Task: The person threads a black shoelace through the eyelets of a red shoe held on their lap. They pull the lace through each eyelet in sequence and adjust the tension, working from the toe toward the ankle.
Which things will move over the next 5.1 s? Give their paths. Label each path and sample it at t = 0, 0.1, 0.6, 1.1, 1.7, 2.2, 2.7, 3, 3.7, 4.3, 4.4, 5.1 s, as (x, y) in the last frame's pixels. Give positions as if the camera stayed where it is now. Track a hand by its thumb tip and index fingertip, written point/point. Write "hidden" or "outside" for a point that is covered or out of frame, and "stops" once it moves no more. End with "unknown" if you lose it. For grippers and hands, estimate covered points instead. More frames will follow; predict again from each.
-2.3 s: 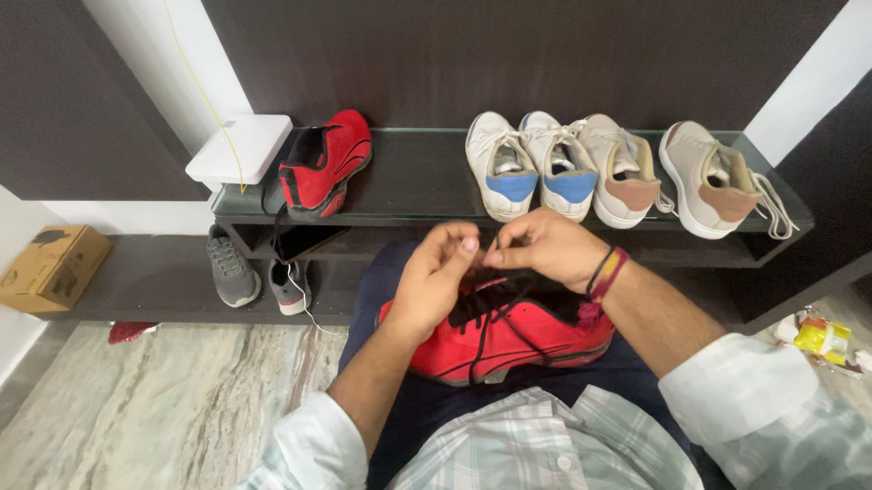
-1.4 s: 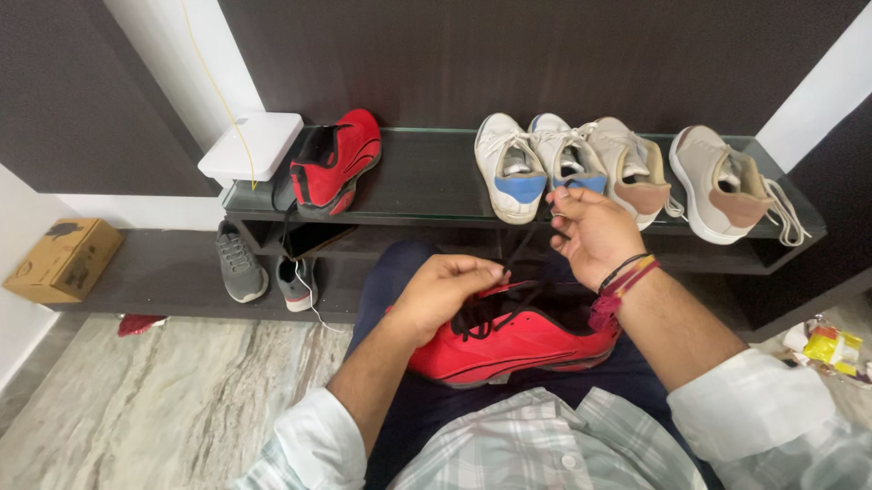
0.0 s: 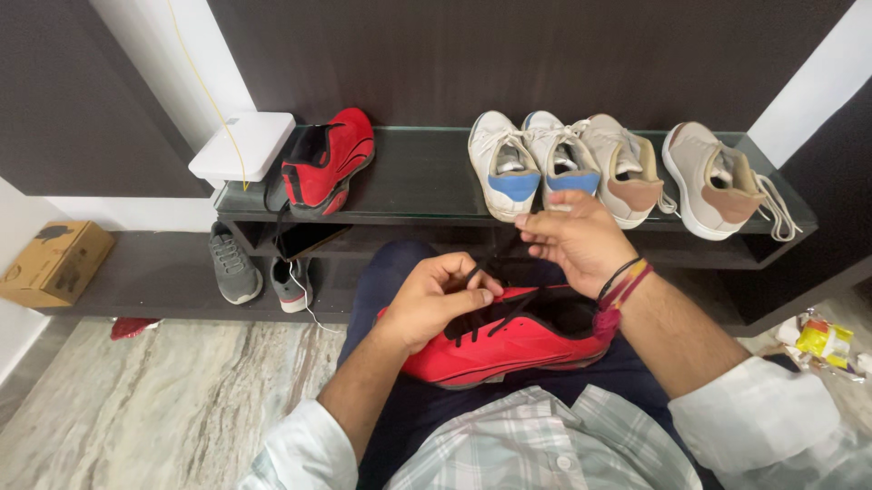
black shoelace: (490, 272) (493, 273) (497, 300) (507, 295) (487, 299) (488, 310) (489, 311) (495, 296) (491, 302) (481, 301) (482, 300) (475, 284)
left hand: (487, 295)/(478, 293) (484, 294)/(475, 295) (488, 318)/(502, 270) (472, 313)/(481, 273) (482, 313)/(486, 254) (489, 325)/(477, 242) (485, 320)/(474, 239) (474, 303)/(482, 245) (493, 317)/(489, 271) (495, 323)/(480, 282) (493, 324)/(475, 283) (487, 304)/(472, 273)
right hand: (524, 220)/(536, 199) (521, 228)/(521, 194) (544, 313)/(507, 281) (566, 247)/(555, 228) (578, 235)/(552, 208) (548, 316)/(535, 319) (546, 311)/(538, 311) (544, 235)/(530, 224) (516, 265)/(506, 259) (517, 285)/(472, 255) (508, 282)/(477, 254) (517, 250)/(510, 235)

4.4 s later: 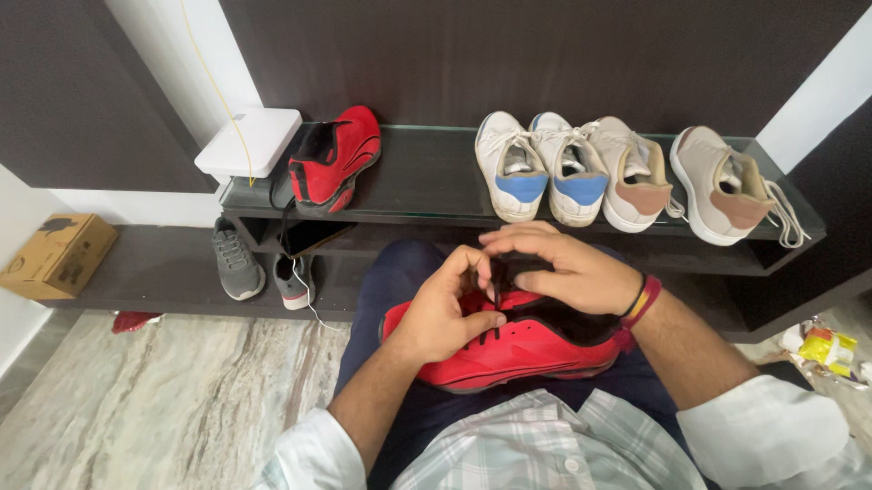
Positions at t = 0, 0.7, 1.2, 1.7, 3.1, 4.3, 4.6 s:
black shoelace: (493, 299) (486, 283) (482, 303) (484, 316) (483, 323) (480, 333) (479, 334)
left hand: (503, 324)/(486, 282) (497, 303)/(483, 271) (421, 256)/(425, 236) (473, 262)/(394, 205) (496, 344)/(497, 314) (500, 361)/(495, 336) (501, 364)/(496, 337)
right hand: (520, 282)/(489, 253) (529, 250)/(522, 234) (561, 251)/(544, 243) (525, 269)/(498, 252) (521, 298)/(506, 288) (528, 332)/(515, 336) (526, 334)/(509, 337)

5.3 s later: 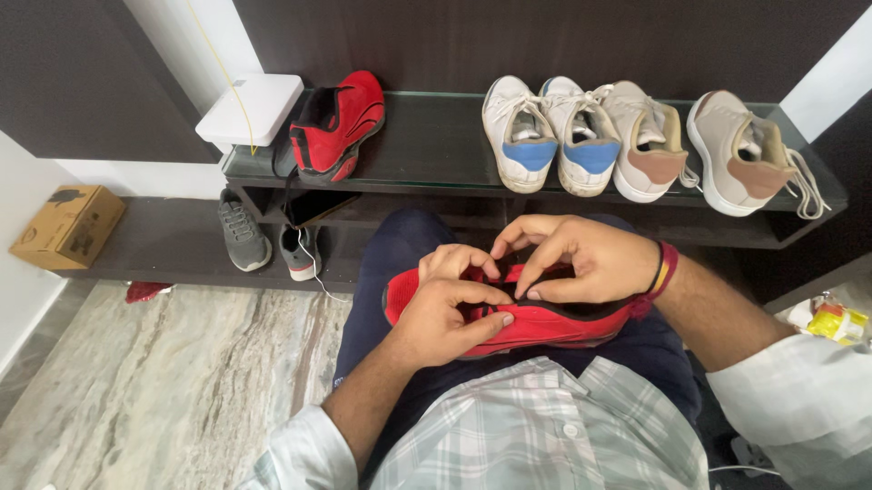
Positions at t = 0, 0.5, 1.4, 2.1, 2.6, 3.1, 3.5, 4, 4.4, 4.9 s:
red shoe with black trim: (518, 321) (519, 322) (518, 322) (518, 321) (521, 325) (520, 324) (523, 326) (531, 314) (513, 300) (518, 302)
black shoelace: (490, 302) (489, 306) (488, 305) (488, 304) (488, 303) (485, 300) (493, 301) (504, 286) (506, 284) (507, 277)
left hand: (507, 326)/(508, 307) (506, 329)/(506, 310) (506, 324)/(505, 307) (505, 327)/(505, 308) (508, 325)/(501, 304) (508, 321)/(503, 301) (509, 317)/(498, 291) (522, 315)/(513, 316) (517, 311)/(509, 307) (522, 307)/(509, 302)
right hand: (539, 297)/(519, 301) (542, 305)/(519, 305) (528, 295)/(514, 302) (524, 299)/(517, 305) (525, 304)/(519, 310) (526, 301)/(521, 303) (524, 305)/(515, 308) (528, 292)/(507, 278) (532, 303)/(532, 278) (535, 302)/(523, 276)

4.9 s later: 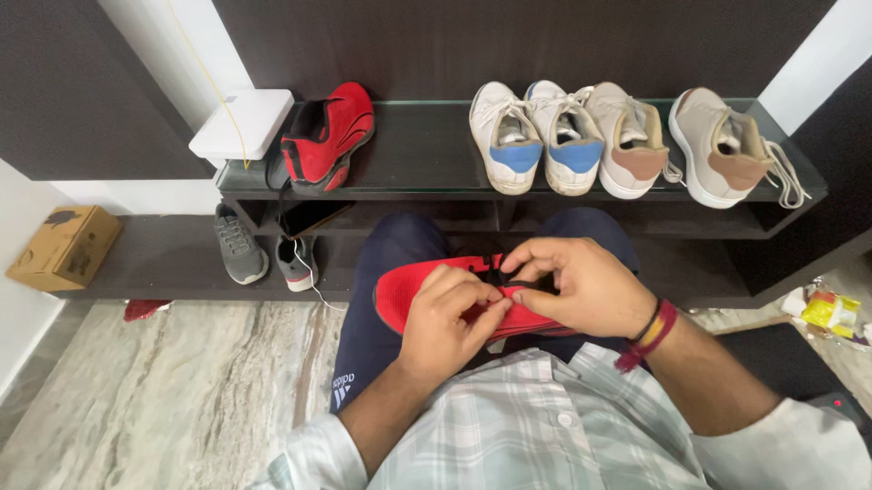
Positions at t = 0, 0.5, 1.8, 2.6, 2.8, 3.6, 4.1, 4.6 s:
black shoelace: (492, 276) (488, 281) (508, 244) (522, 256) (534, 246) (486, 280) (478, 267) (510, 265)
left hand: (508, 305)/(494, 300) (500, 314)/(488, 311) (492, 274)/(494, 263) (472, 264)/(486, 233) (471, 259)/(487, 253) (477, 249)/(473, 241) (462, 250)/(470, 238) (492, 278)/(493, 240)
right hand: (521, 299)/(508, 274) (506, 309)/(502, 299) (526, 273)/(524, 235) (614, 171)/(611, 164) (639, 142)/(638, 141) (533, 212)/(537, 165) (499, 236)/(481, 236) (583, 157)/(578, 129)

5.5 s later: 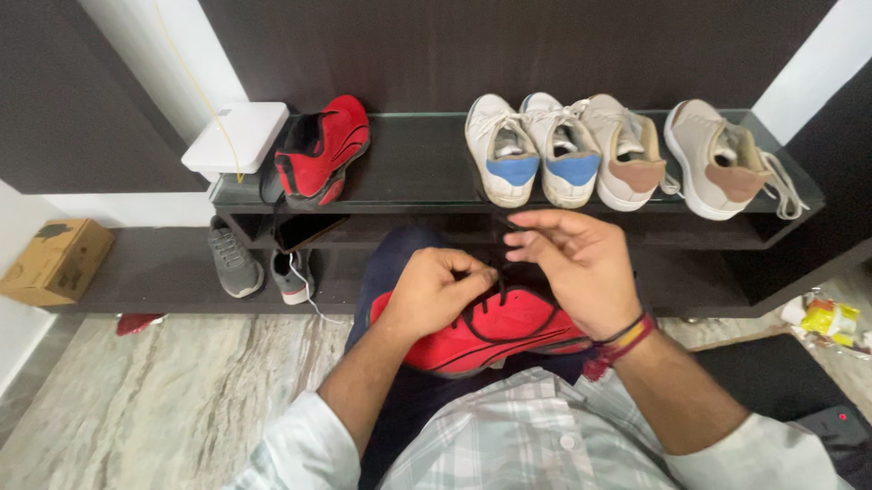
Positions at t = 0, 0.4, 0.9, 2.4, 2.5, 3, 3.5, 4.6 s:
black shoelace: (496, 294) (476, 302) (478, 301) (487, 296) (492, 296) (488, 302) stops
right hand: (528, 237)/(516, 221) (519, 281)/(509, 270) (499, 289)/(500, 261) (545, 269)/(546, 266) (535, 273)/(527, 267) (512, 283)/(518, 273) (501, 283)/(513, 275) (521, 289)/(538, 243)

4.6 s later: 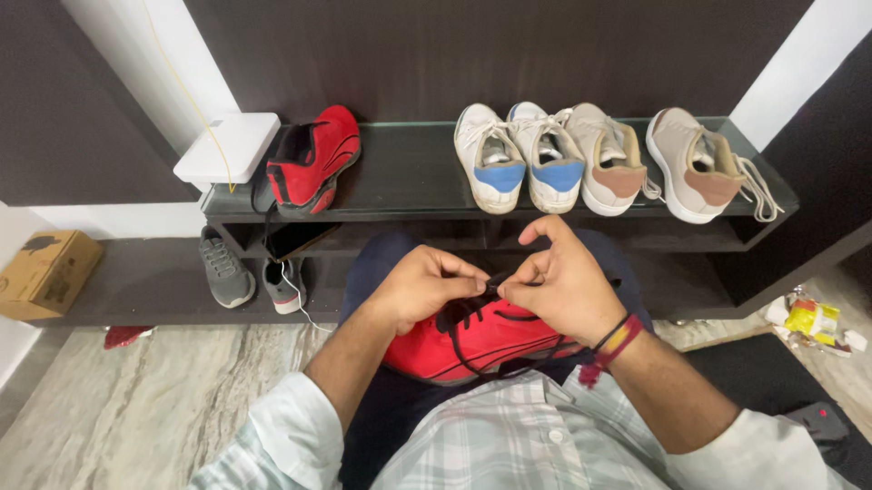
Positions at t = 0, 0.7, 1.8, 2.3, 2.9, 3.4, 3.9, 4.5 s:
black shoelace: (474, 305) (471, 307) (473, 304) (483, 298) (486, 285) (484, 283) (469, 292) (487, 279)
left hand: (480, 288)/(489, 283) (481, 282)/(485, 278) (481, 280)/(488, 277) (471, 256)/(473, 261) (483, 251)/(489, 249) (480, 257)/(491, 258) (476, 238)/(484, 237) (480, 262)/(492, 267)
right hand: (508, 290)/(524, 246) (492, 293)/(494, 236) (486, 288)/(502, 264) (493, 266)/(488, 268) (505, 216)/(497, 222) (520, 203)/(522, 209) (480, 275)/(480, 279) (543, 183)/(548, 197)

